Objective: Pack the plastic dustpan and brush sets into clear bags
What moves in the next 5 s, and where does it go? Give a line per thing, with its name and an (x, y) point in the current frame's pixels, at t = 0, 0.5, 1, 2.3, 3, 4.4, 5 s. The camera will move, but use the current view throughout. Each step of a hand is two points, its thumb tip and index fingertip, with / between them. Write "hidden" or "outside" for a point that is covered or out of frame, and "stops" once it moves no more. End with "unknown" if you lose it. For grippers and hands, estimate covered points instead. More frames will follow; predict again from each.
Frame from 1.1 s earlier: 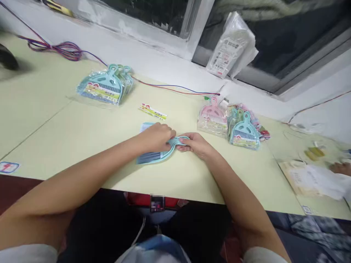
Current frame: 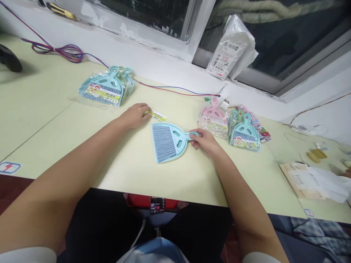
light blue dustpan and brush set: (171, 142) (171, 144) (174, 144) (174, 144) (173, 143) (172, 143) (183, 144)
yellow-green paper label card: (156, 115) (143, 109) (169, 139) (168, 142) (169, 140) (168, 141) (182, 143)
clear plastic bag: (213, 119) (213, 119) (213, 119) (213, 119) (213, 119) (174, 109) (172, 109)
left hand: (151, 115)/(152, 112) (141, 102)/(137, 91) (174, 122)/(170, 112) (161, 140)/(172, 134) (164, 129)/(168, 125) (158, 110)/(161, 113) (156, 110)/(161, 112)
right hand: (189, 136)/(190, 133) (189, 136)/(190, 134) (188, 136)/(190, 134) (188, 134)/(190, 133) (212, 131)/(210, 130) (195, 133)/(197, 130) (201, 130)/(201, 126)

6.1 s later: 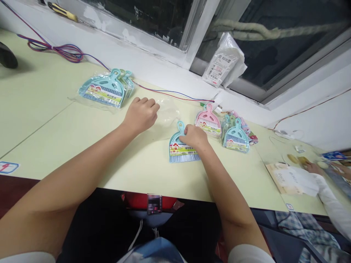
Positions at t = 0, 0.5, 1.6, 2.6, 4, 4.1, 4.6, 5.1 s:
light blue dustpan and brush set: (183, 146) (183, 151) (179, 153) (179, 150) (186, 147) (187, 147) (186, 148) (185, 149)
yellow-green paper label card: (182, 149) (183, 154) (179, 156) (181, 152) (187, 150) (189, 149) (187, 150) (186, 150)
clear plastic bag: (166, 111) (162, 117) (162, 118) (162, 116) (163, 118) (163, 118) stops
left hand: (153, 112)/(157, 114) (150, 116)/(153, 118) (159, 123)/(161, 123) (162, 132)/(168, 131) (165, 140)/(170, 131) (166, 140)/(170, 130) stops
right hand: (182, 137)/(185, 134) (181, 141)/(183, 137) (175, 142)/(177, 138) (177, 139)/(176, 135) (182, 138)/(182, 134) (184, 137)/(183, 133) (182, 139)/(181, 135) (181, 139)/(180, 135)

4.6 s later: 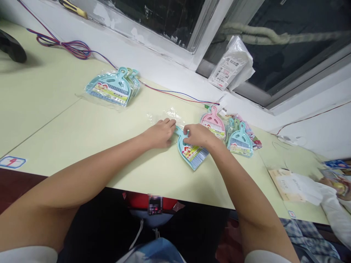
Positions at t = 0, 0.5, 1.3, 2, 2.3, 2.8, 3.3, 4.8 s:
light blue dustpan and brush set: (190, 150) (190, 151) (180, 145) (179, 142) (181, 143) (182, 143) (181, 141) (176, 135)
yellow-green paper label card: (191, 152) (190, 152) (181, 147) (181, 148) (184, 149) (185, 150) (184, 149) (181, 138)
clear plastic bag: (169, 118) (172, 118) (172, 118) (165, 126) (166, 126) (166, 128) (167, 130) (171, 132)
left hand: (170, 140)/(175, 130) (171, 141)/(176, 129) (170, 135)/(180, 129) (153, 113)/(155, 111) (155, 118)/(157, 115) (158, 121)/(162, 114) (165, 124)/(164, 117) (161, 120)/(156, 110)
right hand: (186, 140)/(186, 136) (185, 140)/(184, 136) (180, 134)/(177, 131) (177, 134)/(175, 130) (178, 135)/(175, 131) (179, 136)/(175, 132) (178, 135)/(173, 133) (190, 123)/(188, 124)

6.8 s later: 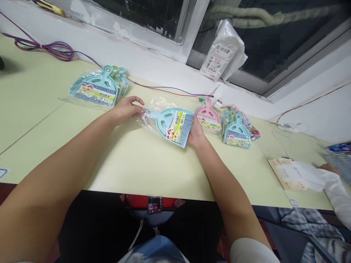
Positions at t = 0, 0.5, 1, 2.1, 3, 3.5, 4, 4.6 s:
light blue dustpan and brush set: (172, 124) (173, 123) (169, 118) (166, 118) (165, 119) (164, 122) (166, 123) (168, 128)
yellow-green paper label card: (177, 126) (177, 124) (174, 119) (170, 118) (169, 120) (169, 123) (170, 124) (170, 130)
left hand: (147, 112)/(143, 104) (148, 111)/(142, 104) (143, 108)/(138, 102) (142, 109)/(140, 104) (142, 110)/(140, 106) (144, 114)/(144, 111) (144, 115)/(146, 111) (147, 117)/(147, 113)

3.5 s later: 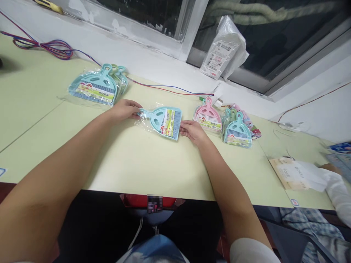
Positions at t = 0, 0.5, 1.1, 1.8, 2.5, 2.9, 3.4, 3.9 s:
light blue dustpan and brush set: (164, 121) (165, 122) (167, 127) (167, 126) (163, 110) (161, 108) (165, 113) (166, 118)
yellow-green paper label card: (168, 122) (170, 123) (170, 129) (170, 129) (168, 111) (167, 110) (169, 114) (170, 120)
clear plastic bag: (161, 120) (161, 121) (163, 126) (163, 125) (160, 108) (159, 107) (162, 112) (163, 117)
left hand: (144, 113)/(143, 110) (144, 115)/(145, 110) (147, 116)/(146, 113) (146, 116)/(146, 113) (139, 105)/(139, 103) (138, 104)/(137, 101) (141, 106)/(140, 103) (144, 109)/(143, 105)
right hand: (178, 125)/(180, 123) (181, 126)/(180, 122) (187, 117)/(187, 118) (186, 118)/(186, 117) (179, 128)/(173, 128) (177, 126)/(177, 126) (184, 117)/(182, 120) (181, 122)/(185, 116)

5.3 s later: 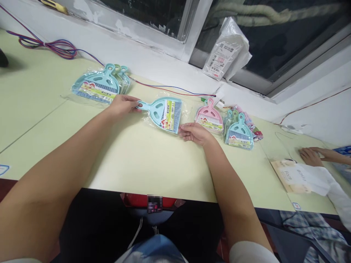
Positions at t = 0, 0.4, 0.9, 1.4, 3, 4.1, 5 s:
light blue dustpan and brush set: (164, 113) (163, 114) (161, 115) (163, 130) (98, 103) (87, 93) (87, 93)
yellow-green paper label card: (168, 115) (167, 116) (165, 116) (168, 133) (98, 107) (83, 98) (83, 98)
clear plastic bag: (164, 113) (163, 114) (162, 116) (164, 132) (99, 109) (85, 97) (85, 97)
left hand: (142, 105)/(141, 103) (140, 105)/(140, 103) (138, 105)/(138, 103) (145, 112)/(146, 110) outside (75, 113)/(78, 111) (173, 129)/(175, 129)
right hand: (180, 127)/(181, 128) (182, 128)/(182, 130) (187, 128)/(187, 130) (181, 115)/(178, 118) (99, 80)/(105, 75) (168, 109)/(171, 113) (217, 126)/(216, 123)

